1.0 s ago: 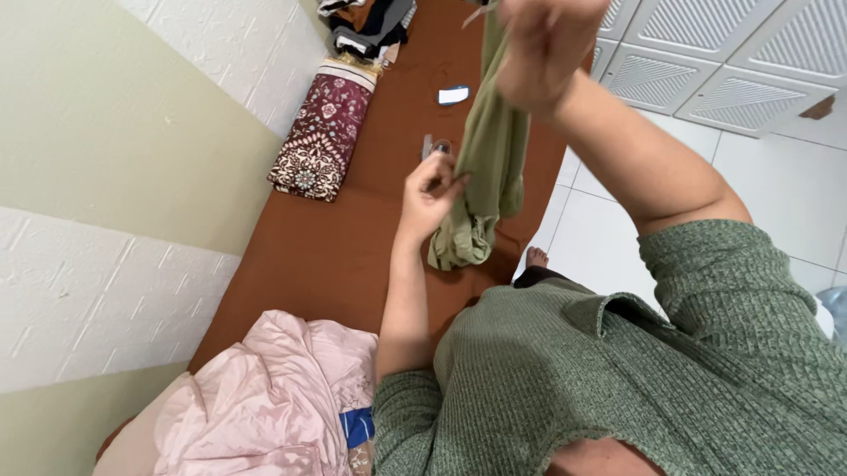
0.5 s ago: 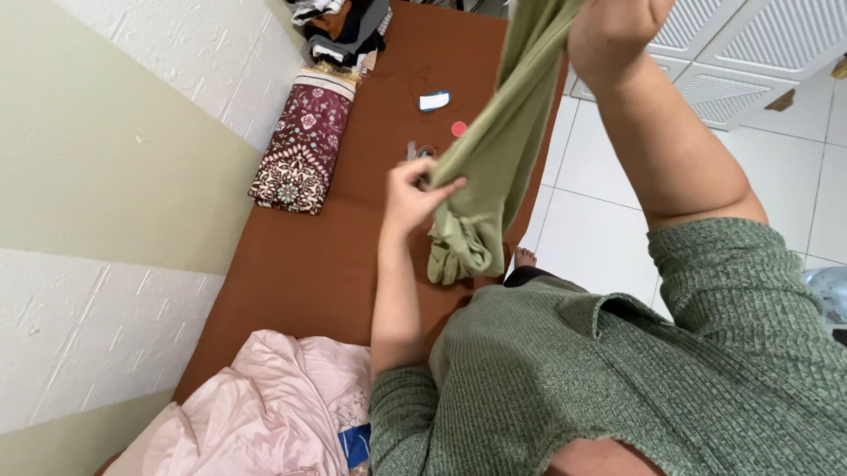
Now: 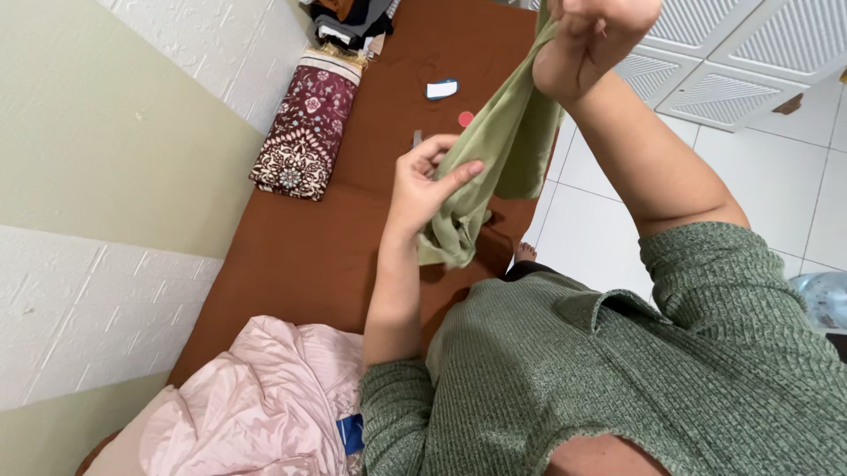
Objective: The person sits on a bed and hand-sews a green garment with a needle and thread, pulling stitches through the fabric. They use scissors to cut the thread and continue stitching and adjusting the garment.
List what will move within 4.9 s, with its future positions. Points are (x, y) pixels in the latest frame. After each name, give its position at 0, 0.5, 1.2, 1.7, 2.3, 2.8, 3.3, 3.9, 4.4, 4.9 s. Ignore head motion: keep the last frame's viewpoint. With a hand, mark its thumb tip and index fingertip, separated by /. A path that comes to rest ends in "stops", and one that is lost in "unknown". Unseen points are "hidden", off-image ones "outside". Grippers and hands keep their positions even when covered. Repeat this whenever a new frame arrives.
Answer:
light green garment: (492, 152) (484, 190) (427, 211) (395, 208) (383, 210) (372, 207) (386, 224) (382, 208) (471, 203) (488, 208)
left hand: (477, 168)/(472, 142) (486, 197)/(493, 183) (394, 143)/(397, 152) (350, 129)/(353, 140) (296, 124)/(307, 132) (281, 126)/(294, 134) (312, 144)/(319, 152) (269, 161)/(284, 165) (455, 212)/(452, 192) (472, 199)/(468, 189)

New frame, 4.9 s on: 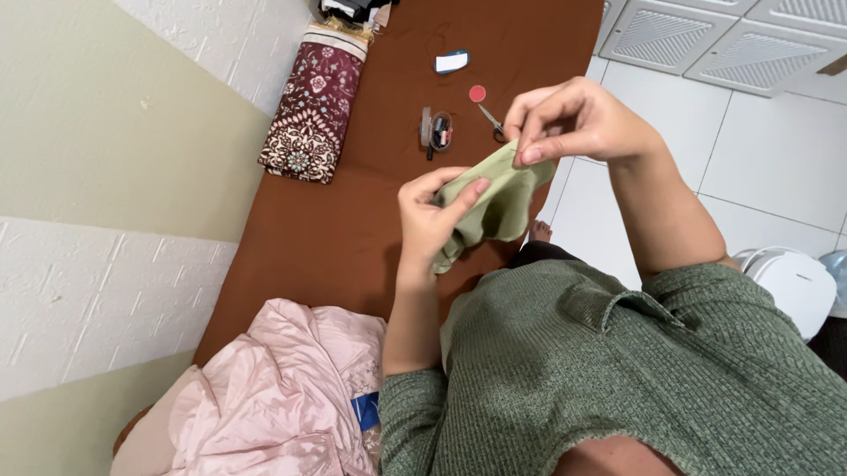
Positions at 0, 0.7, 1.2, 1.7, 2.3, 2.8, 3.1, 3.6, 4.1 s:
light green garment: (496, 196) (492, 203) (501, 205) (475, 217) (481, 217) (481, 212) (485, 211) (484, 210) (491, 213)
sewing needle with thread: hidden hidden hidden (511, 194) (497, 197) (497, 192) (495, 180) (501, 179) (509, 179)
left hand: (480, 186)/(476, 175) (468, 205)/(486, 205) (476, 196)/(482, 180) (472, 181)/(478, 181) (475, 187)/(478, 184) (479, 184)/(479, 181) (481, 183)/(482, 181) (487, 181)/(490, 180) (492, 185)/(495, 181)
right hand: (530, 164)/(525, 159) (545, 177)/(552, 184) (540, 164)/(542, 161) (520, 181)/(517, 177) (510, 202)/(506, 192) (511, 197)/(508, 187) (508, 182)/(506, 166) (504, 171)/(511, 170) (514, 182)/(520, 181)

